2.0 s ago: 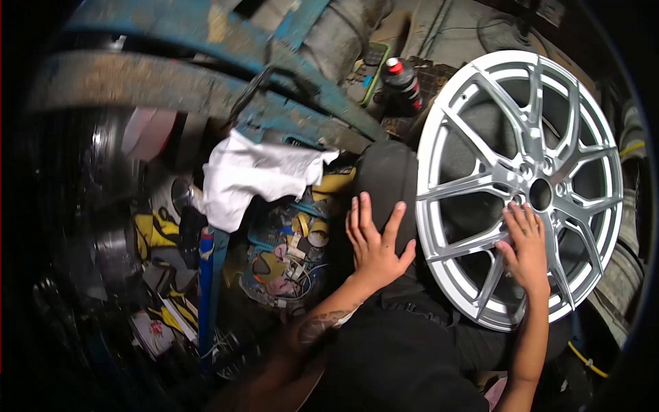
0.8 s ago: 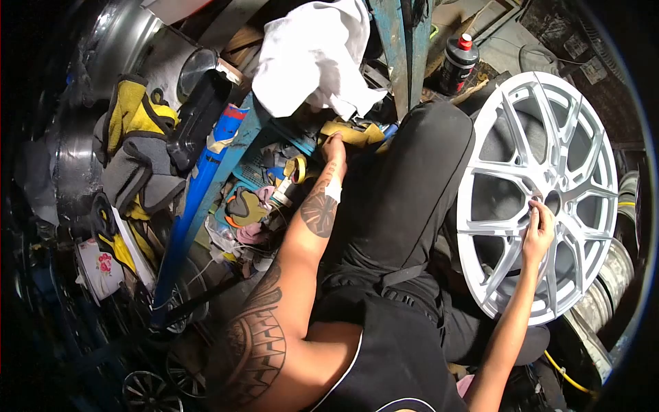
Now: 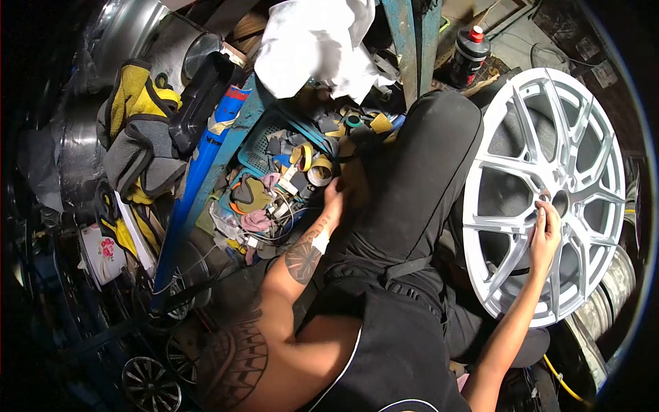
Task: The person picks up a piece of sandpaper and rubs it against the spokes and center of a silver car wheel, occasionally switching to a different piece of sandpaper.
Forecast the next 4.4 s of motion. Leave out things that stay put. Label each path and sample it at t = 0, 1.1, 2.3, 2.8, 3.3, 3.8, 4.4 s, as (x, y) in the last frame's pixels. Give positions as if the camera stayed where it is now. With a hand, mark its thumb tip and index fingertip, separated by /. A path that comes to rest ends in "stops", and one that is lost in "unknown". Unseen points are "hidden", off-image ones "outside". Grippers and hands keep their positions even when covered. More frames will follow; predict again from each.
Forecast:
silver alloy car wheel: (552, 201) (552, 202) (583, 231) (576, 211) (566, 205) (567, 212) (564, 207)
small yellow and gray sandpaper piece: hidden (275, 139) (578, 240) (581, 233) (551, 232) (546, 227) (547, 226)
curled yellow sandpaper sheet: (354, 181) (290, 164) hidden hidden hidden hidden hidden
left hand: (349, 186)/(348, 175) (274, 151)/(272, 149) (575, 233)/(589, 231) (562, 211)/(597, 189) (543, 216)/(577, 202) (552, 210)/(577, 196) (554, 198)/(574, 196)
right hand: (542, 211)/(539, 204) (541, 212)/(539, 204) (567, 247)/(576, 229) (575, 233)/(575, 223) (548, 250)/(553, 237) (545, 242)/(547, 233) (548, 245)/(548, 225)

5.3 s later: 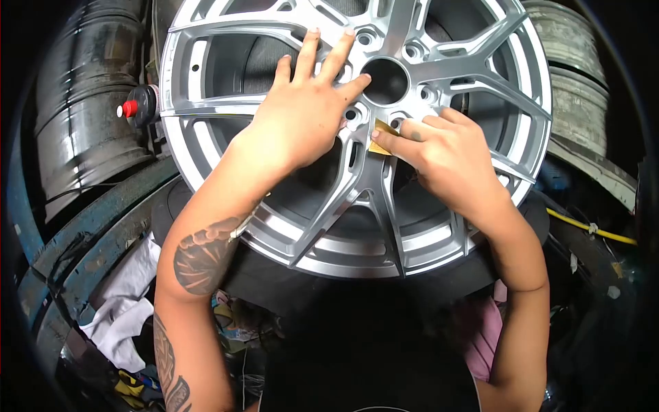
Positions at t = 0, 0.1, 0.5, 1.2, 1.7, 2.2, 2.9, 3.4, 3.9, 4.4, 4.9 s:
small yellow and gray sandpaper piece: (382, 138) (369, 136) (372, 138) (372, 133) (367, 139) (377, 136) (427, 81) (399, 151) (377, 164) stops
left hand: (332, 110)/(364, 75) (333, 112)/(365, 76) (334, 111)/(364, 76) (331, 114)/(364, 79) (331, 112)/(363, 79) (334, 107)/(367, 75) (372, 142)/(384, 59) (367, 155)/(384, 74) (353, 139)/(380, 72) (343, 117)/(375, 67) (345, 118)/(376, 71)
right hand: (405, 148)/(375, 133) (400, 151)/(371, 137) (404, 153)/(378, 136) (398, 156)/(380, 139) (395, 157)/(376, 145) (404, 149)/(374, 130) (429, 105)/(429, 87) (413, 169)/(414, 150) (408, 180)/(379, 167) (398, 174)/(375, 163) (397, 171)/(379, 156)

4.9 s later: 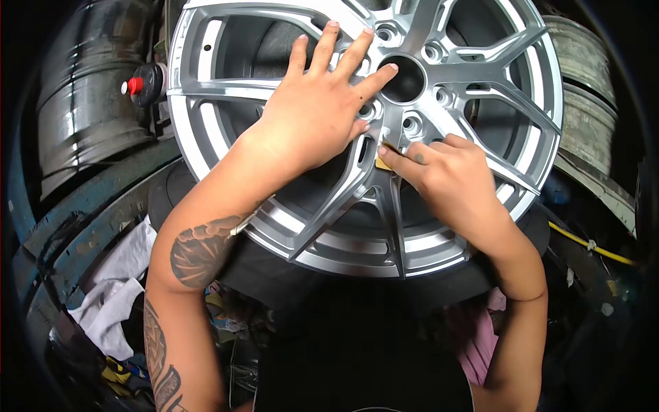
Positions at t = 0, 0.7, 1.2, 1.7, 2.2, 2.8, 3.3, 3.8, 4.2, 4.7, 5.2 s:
silver alloy car wheel: (391, 87) (390, 86) (397, 84) (395, 84) (394, 84) (396, 79) (401, 75) (403, 75) (407, 69) (397, 70) (400, 72)
small yellow and gray sandpaper piece: (384, 159) (380, 155) (430, 135) (393, 154) (404, 156) (391, 153) (446, 97) (445, 95) (435, 107) (394, 107) (396, 107)
left hand: (358, 112)/(395, 67) (351, 117)/(393, 81) (359, 114)/(408, 80) (369, 116)/(412, 76) (357, 112)/(403, 81) (352, 122)/(381, 73) (352, 134)/(395, 101) (353, 131)/(386, 99) (357, 77)/(392, 36) (355, 61)/(374, 11) (352, 60)/(376, 13)
right hand: (408, 170)/(391, 154) (405, 168)/(381, 149) (453, 161)/(429, 140) (418, 174)/(400, 159) (431, 173)/(407, 154) (421, 176)/(393, 153) (439, 128)/(438, 103) (434, 114)/(419, 86) (428, 118)/(425, 93) (409, 127)/(386, 109) (419, 125)/(394, 110)

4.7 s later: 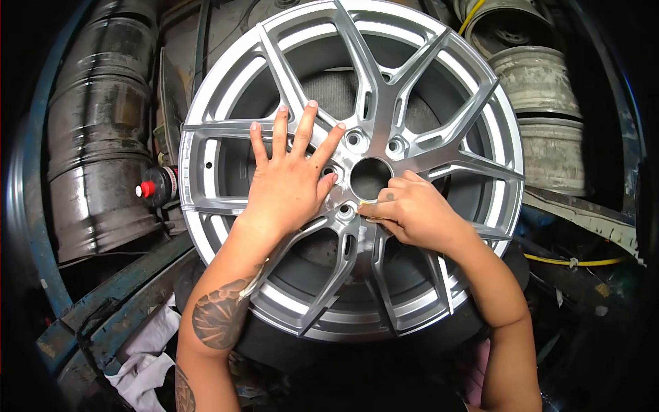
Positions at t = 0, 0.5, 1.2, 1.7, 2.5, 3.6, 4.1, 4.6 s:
small yellow and gray sandpaper piece: (367, 208) (369, 207) (370, 207) (364, 207) (379, 172) (361, 207) (362, 197) (392, 164)
left hand: (331, 173)/(340, 126) (329, 172)/(343, 126) (327, 173)/(341, 129) (327, 174)/(344, 132) (321, 177)/(344, 134) (320, 178)/(345, 137) (318, 175)/(344, 133) (328, 183)/(341, 145)
right hand: (381, 222)/(360, 211) (389, 218)/(367, 211) (393, 214)/(368, 206) (383, 216)/(360, 208) (390, 188)/(379, 175) (392, 223)/(363, 215) (388, 212)/(359, 200) (409, 180)/(393, 166)

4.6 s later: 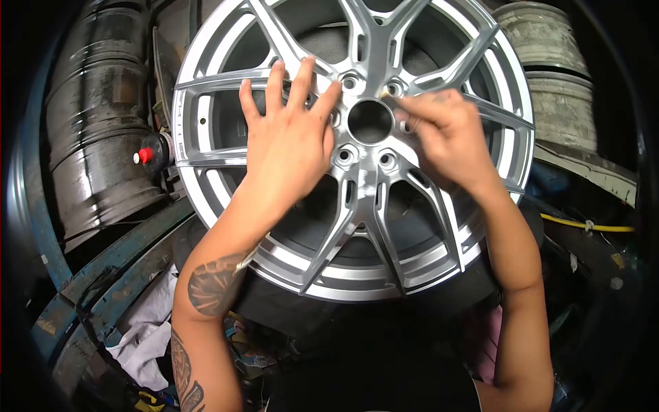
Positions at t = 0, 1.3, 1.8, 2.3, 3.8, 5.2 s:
small yellow and gray sandpaper piece: (387, 97) (372, 152) (417, 114) (412, 163) (420, 148) (393, 160)
left hand: (321, 123)/(333, 84) (340, 183)/(338, 130) (333, 173)/(377, 148) (335, 189)/(381, 161) (252, 171)/(264, 176) (274, 100)/(272, 117)
right hand: (407, 114)/(388, 99) (400, 167)/(376, 159) (426, 139)/(413, 126) (418, 186)/(407, 172) (410, 153)/(399, 149) (398, 165)/(384, 165)

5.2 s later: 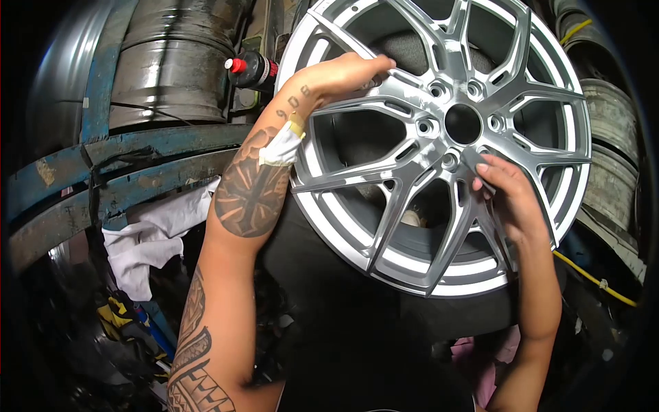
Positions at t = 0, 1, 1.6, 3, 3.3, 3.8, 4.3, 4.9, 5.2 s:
silver alloy car wheel: (455, 126) (440, 129) (425, 134) (331, 101) (329, 103) (334, 109) (337, 110) stops
small yellow and gray sandpaper piece: (477, 161) (493, 162) (424, 173) (311, 157) (311, 160) (311, 160) (310, 159) (317, 158) (311, 161)
left hand: (399, 66)/(382, 82) (306, 147)/(334, 80) (293, 20)/(279, 13) (293, 73)/(297, 60) (292, 67)/(297, 54) (287, 38)/(294, 29) (289, 36)/(297, 25) (284, 35)/(294, 23) (283, 32)/(294, 20)
right hand: (480, 166)/(467, 162) (480, 165)/(475, 156) (417, 164)/(413, 163) (324, 168)/(314, 161) (323, 169)/(315, 163) (320, 159)/(313, 155) (321, 167)/(314, 161) stops

